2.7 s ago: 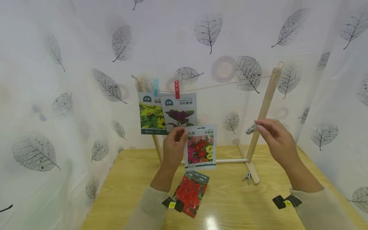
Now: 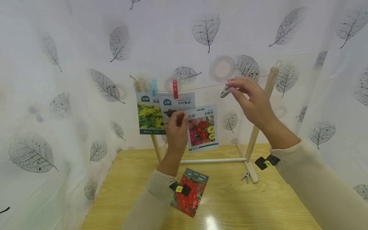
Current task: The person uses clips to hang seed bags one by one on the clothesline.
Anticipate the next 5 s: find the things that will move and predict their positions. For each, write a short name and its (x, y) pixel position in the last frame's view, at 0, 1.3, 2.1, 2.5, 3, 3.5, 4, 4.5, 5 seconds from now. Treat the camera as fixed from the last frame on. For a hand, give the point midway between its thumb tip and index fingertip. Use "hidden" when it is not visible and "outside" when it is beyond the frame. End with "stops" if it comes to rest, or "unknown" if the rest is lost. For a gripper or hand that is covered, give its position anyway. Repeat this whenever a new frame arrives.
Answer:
white seed packet with multicolored flowers: (202, 129) (203, 123) (203, 121) (203, 121) (203, 120) stops
gray clothes clip: (226, 91) (212, 82) (207, 82) (206, 82) (205, 83) (204, 86) stops
left hand: (187, 114) (188, 108) (188, 105) (188, 105) (188, 105) (188, 104) (189, 103) stops
right hand: (230, 87) (215, 77) (209, 75) (207, 74) (206, 75) (205, 78) (203, 82) stops

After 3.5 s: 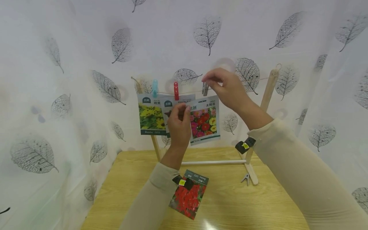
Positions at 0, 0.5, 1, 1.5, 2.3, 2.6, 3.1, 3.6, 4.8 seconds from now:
left hand: (189, 106) (189, 104) (190, 104) (190, 103) (187, 105) (187, 107) (187, 110) (187, 113) (188, 117)
right hand: (205, 80) (204, 83) (204, 85) (203, 84) (202, 85) (202, 85) (202, 86) (202, 86) (215, 94)

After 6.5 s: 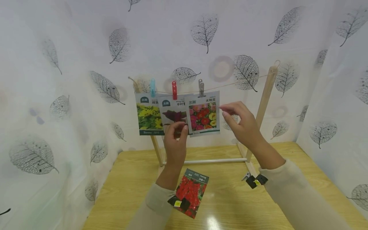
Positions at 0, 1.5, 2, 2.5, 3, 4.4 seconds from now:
left hand: (186, 125) (182, 133) (183, 136) (183, 138) (184, 142) (184, 151)
right hand: (222, 111) (225, 124) (227, 126) (229, 130) (230, 135) (233, 146)

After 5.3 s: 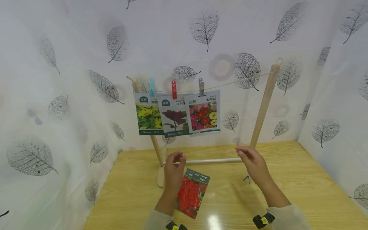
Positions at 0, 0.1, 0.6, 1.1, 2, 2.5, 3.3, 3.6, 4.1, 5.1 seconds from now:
left hand: (184, 155) (184, 156) (185, 159) (186, 165) (185, 173) (185, 176) (187, 179) (188, 180) (188, 180) (187, 183)
right hand: (238, 151) (238, 152) (239, 156) (239, 161) (241, 166) (241, 172) (246, 177) (244, 178) stops

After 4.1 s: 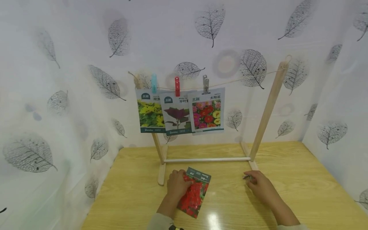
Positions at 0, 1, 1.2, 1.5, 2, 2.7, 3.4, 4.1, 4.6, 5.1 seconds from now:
left hand: (189, 178) (189, 182) (189, 182) (188, 181) (189, 180) (188, 179) (188, 179) (189, 175) (189, 173) (190, 171)

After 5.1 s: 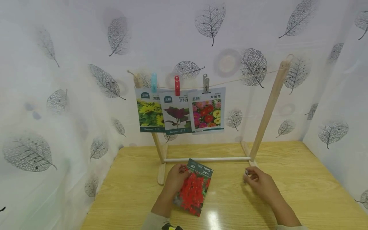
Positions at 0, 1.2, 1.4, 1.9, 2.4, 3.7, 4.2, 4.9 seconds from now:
green seed packet with red flowers: (194, 187) (199, 180) (200, 178) (202, 175) (204, 173) (210, 165) (212, 160) (215, 155)
gray clothes clip: (248, 173) (244, 168) (245, 167) (248, 163) (251, 159) (257, 148) (256, 143) (257, 137)
left hand: (189, 170) (192, 166) (193, 166) (193, 163) (195, 160) (200, 152) (200, 149) (203, 144)
right hand: (244, 174) (245, 167) (246, 166) (250, 162) (253, 158) (260, 146) (260, 141) (262, 135)

